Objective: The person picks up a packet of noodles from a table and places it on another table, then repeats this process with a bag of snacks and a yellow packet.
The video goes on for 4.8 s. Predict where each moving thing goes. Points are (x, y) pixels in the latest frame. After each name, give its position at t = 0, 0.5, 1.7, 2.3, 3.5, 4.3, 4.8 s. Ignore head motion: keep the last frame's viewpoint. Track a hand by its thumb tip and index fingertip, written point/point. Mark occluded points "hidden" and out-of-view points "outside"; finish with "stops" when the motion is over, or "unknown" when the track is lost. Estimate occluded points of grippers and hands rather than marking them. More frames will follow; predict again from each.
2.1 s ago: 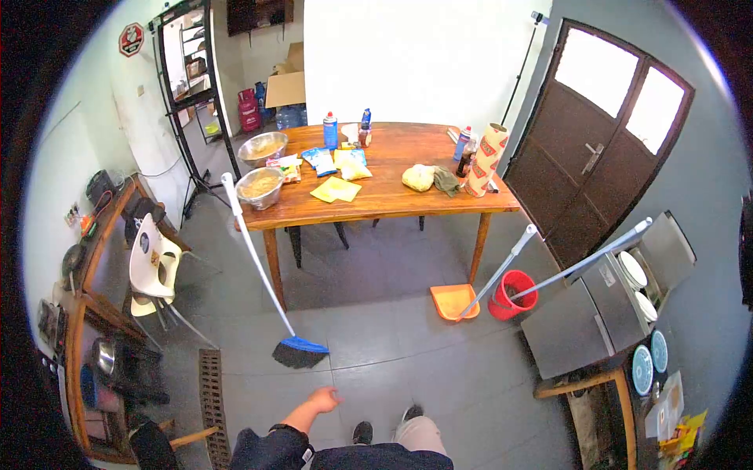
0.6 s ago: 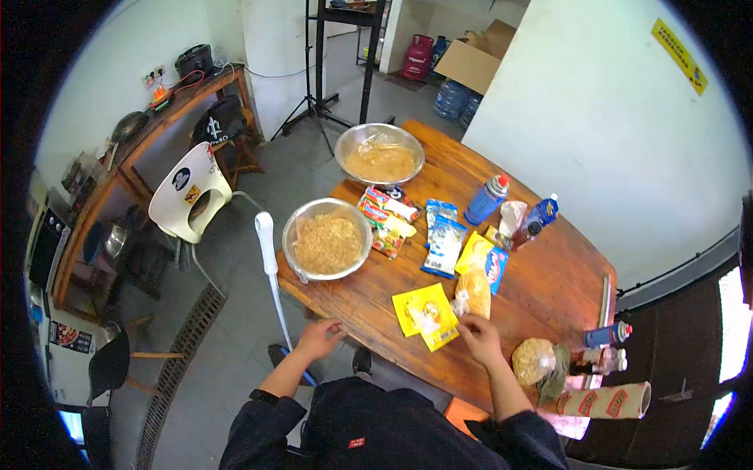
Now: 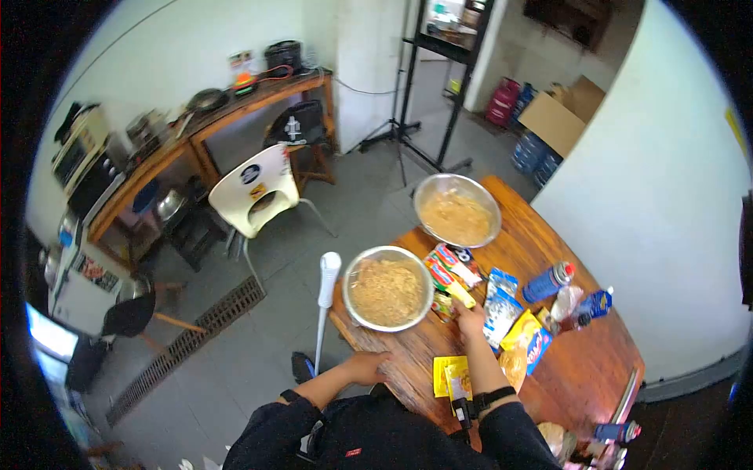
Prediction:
yellow instant noodle packet: (448, 298) (478, 369) outside hidden (82, 410) hidden hidden
left hand: (388, 381)/(390, 359) (385, 417)/(382, 392) outside outside outside unknown
right hand: (456, 302)/(459, 301) (503, 377)/(501, 368) (170, 460)/(165, 454) (166, 372)/(165, 364) (86, 402)/(85, 397) unknown

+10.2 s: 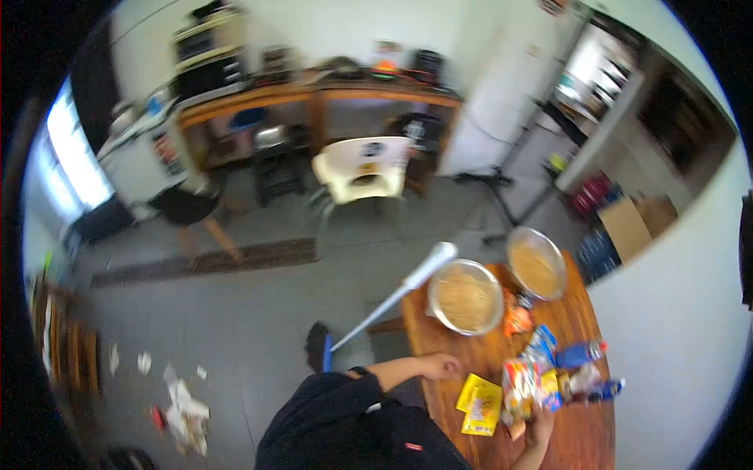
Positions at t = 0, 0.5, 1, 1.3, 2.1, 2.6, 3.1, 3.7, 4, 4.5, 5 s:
red and white instant noodle packet: (522, 388) (413, 448) (272, 398) (242, 350) (172, 266) (100, 265) (71, 270) hidden hidden hidden hidden
left hand: (454, 379)/(456, 370) (297, 412)/(294, 396) (216, 455)/(213, 455) (196, 464)/(198, 469) (127, 387)/(132, 396) (106, 369)/(112, 374) (81, 363)/(84, 368) (62, 358)/(66, 363) (67, 363)/(70, 368) (73, 367)/(75, 372) (79, 339)/(81, 344)
right hand: (535, 404)/(532, 399) (435, 463)/(432, 460) (287, 403)/(292, 401) (248, 347)/(253, 346) (174, 263)/(177, 261) (101, 261)/(104, 255) (71, 266)/(73, 262) unknown

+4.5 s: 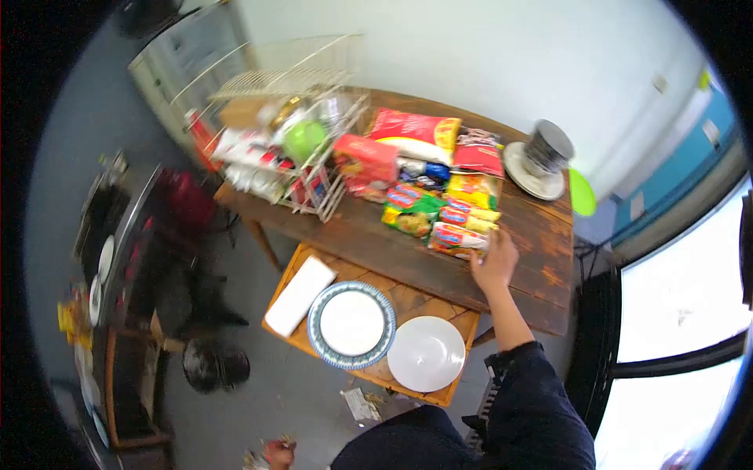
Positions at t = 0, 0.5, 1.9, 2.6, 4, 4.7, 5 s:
red and white instant noodle packet: (459, 241) (433, 272) hidden hidden hidden hidden hidden
left hand: (292, 447)/(285, 443) outside outside outside outside outside unknown
right hand: (477, 253)/(493, 232) (440, 295)/(453, 274) (263, 401)/(267, 395) (166, 421)/(166, 417) outside unknown

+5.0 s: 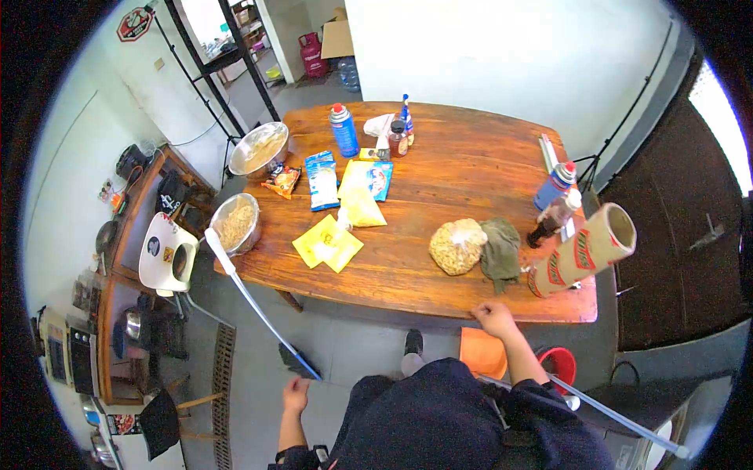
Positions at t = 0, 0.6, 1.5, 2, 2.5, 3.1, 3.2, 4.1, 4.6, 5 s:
yellow seasoning sachet: (338, 247) (341, 247) (406, 266) stops
yellow seasoning sachet: (313, 243) (313, 243) (332, 239) (370, 260) (371, 270) stops
blue and white sachet: (322, 186) (322, 186) (322, 186) (322, 186) (323, 184) (323, 192) (322, 199) (315, 260) stops
left hand: (307, 383)/(299, 379) (330, 250)/(313, 235) (349, 236)/(324, 227) (380, 271)/(352, 255) (324, 188)/(312, 190) (328, 200)/(315, 193) (329, 204)/(316, 197) (292, 254)/(289, 252) (256, 264)/(256, 265) (250, 279)/(250, 272)
right hand: (475, 312)/(480, 315) (479, 282)/(489, 292) (480, 280)/(489, 292) (478, 281)/(488, 292) (478, 282)/(487, 292) (477, 281)/(484, 292) (477, 284)/(487, 294) (471, 283)/(473, 289) (274, 188)/(277, 164) (269, 193)/(278, 164)

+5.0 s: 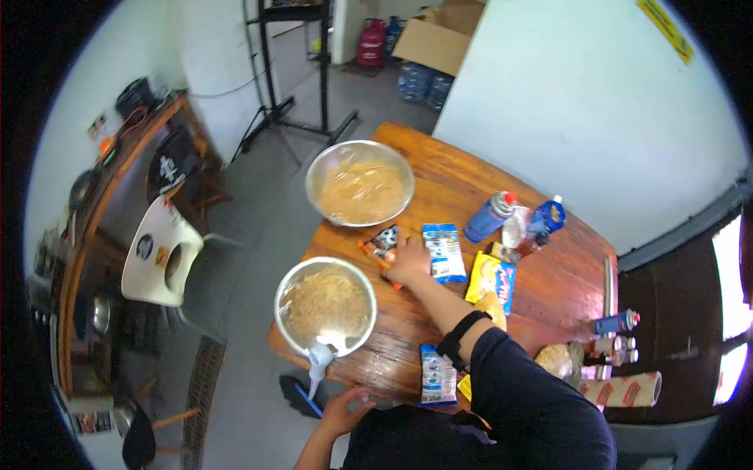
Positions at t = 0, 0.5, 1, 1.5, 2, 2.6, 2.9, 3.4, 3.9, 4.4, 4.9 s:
orange and black noodle packet: (384, 249) (445, 327) (470, 431) outside outside hidden hidden hidden hidden hidden hidden
left hand: (374, 407)/(364, 390) (375, 435)/(362, 417) outside outside outside unknown
right hand: (386, 272)/(404, 232) (451, 353)/(467, 316) (483, 453)/(471, 437) outside outside unknown

